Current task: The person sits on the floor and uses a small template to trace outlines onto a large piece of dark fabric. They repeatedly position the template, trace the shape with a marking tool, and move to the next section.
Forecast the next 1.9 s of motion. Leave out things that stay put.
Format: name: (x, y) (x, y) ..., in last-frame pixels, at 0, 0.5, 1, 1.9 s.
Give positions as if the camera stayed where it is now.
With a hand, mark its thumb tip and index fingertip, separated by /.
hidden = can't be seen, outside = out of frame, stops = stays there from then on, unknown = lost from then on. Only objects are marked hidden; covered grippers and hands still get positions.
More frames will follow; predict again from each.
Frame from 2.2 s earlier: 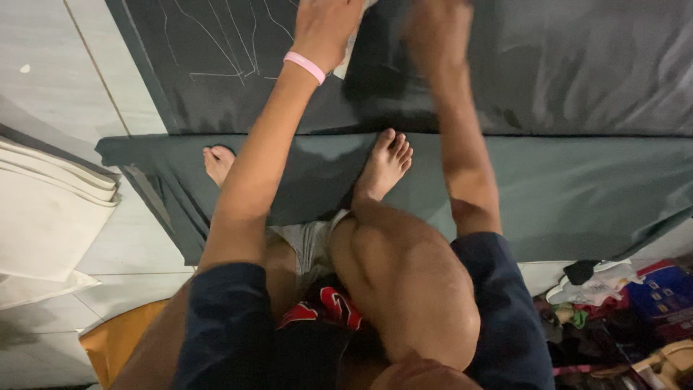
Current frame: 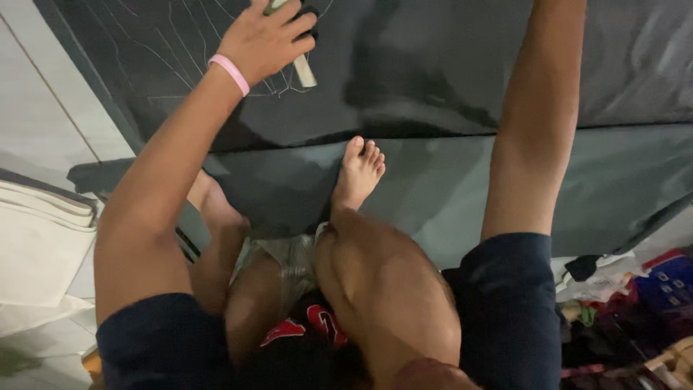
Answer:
small beige tapered template: hidden (396, 13) (364, 3) outside
long paddle-shaped beige template: (295, 46) (273, 25) (249, 2) (249, 2)

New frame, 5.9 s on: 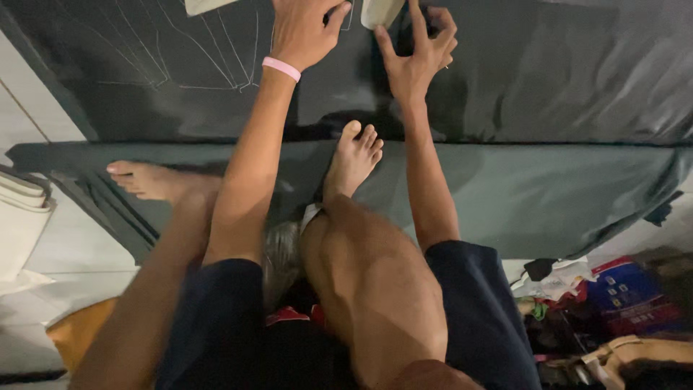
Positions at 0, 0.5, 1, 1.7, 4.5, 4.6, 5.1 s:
small beige tapered template: (381, 11) (376, 16) (376, 10) (372, 5) (361, 9) (338, 4) (408, 13)
right hand: (376, 33)/(412, 1) (373, 25)/(412, 4) (379, 27)/(405, 2) (375, 31)/(401, 2) (423, 70)/(416, 59) (449, 78)/(440, 70) (397, 50)/(439, 15)

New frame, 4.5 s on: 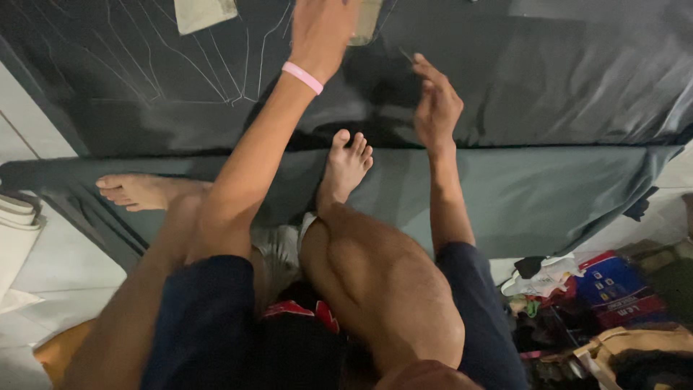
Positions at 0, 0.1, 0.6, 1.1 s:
small beige tapered template: (366, 19) (344, 14) (411, 23) (413, 16)
left hand: (352, 6)/(345, 11) (330, 2)/(323, 5) (373, 41)/(371, 34) (381, 7)/outside
right hand: (427, 77)/(419, 67) (451, 85)/(442, 77) (399, 58)/(441, 25) (401, 41)/(444, 8)

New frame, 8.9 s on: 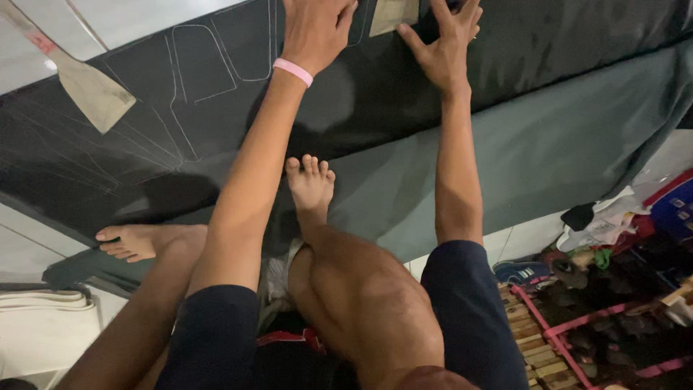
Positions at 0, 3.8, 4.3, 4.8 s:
small beige tapered template: (394, 13) (393, 56) stops
left hand: (350, 3)/(347, 8) (396, 20)/(394, 31) (300, 104)/(292, 92) (388, 113)/(377, 111)
right hand: (405, 31)/outside (466, 132)/(465, 124) (440, 136)/(451, 124) (451, 99)/(474, 83)

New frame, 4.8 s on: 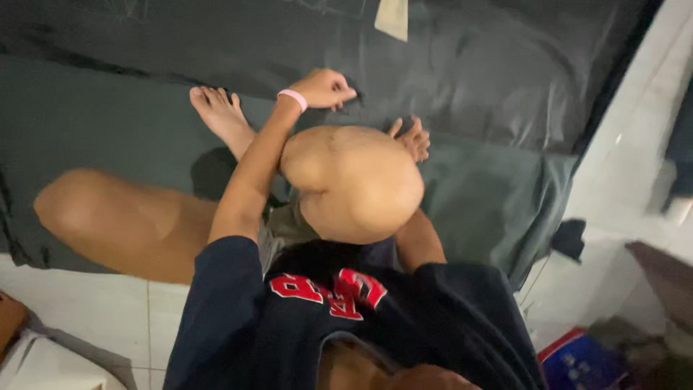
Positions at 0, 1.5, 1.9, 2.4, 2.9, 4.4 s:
small beige tapered template: (392, 16) outside outside outside outside (360, 0)
left hand: (353, 93)/(345, 96) (355, 45)/(362, 27) (353, 43)/(361, 26) (354, 42)/(358, 27) (358, 43)/(357, 24) (362, 50)/(374, 30)
right hand: (395, 126)/(412, 121) (384, 54)/(393, 29) (387, 51)/(393, 27) (388, 49)/(391, 27) (388, 53)/(392, 32) (393, 8)/(387, 5)

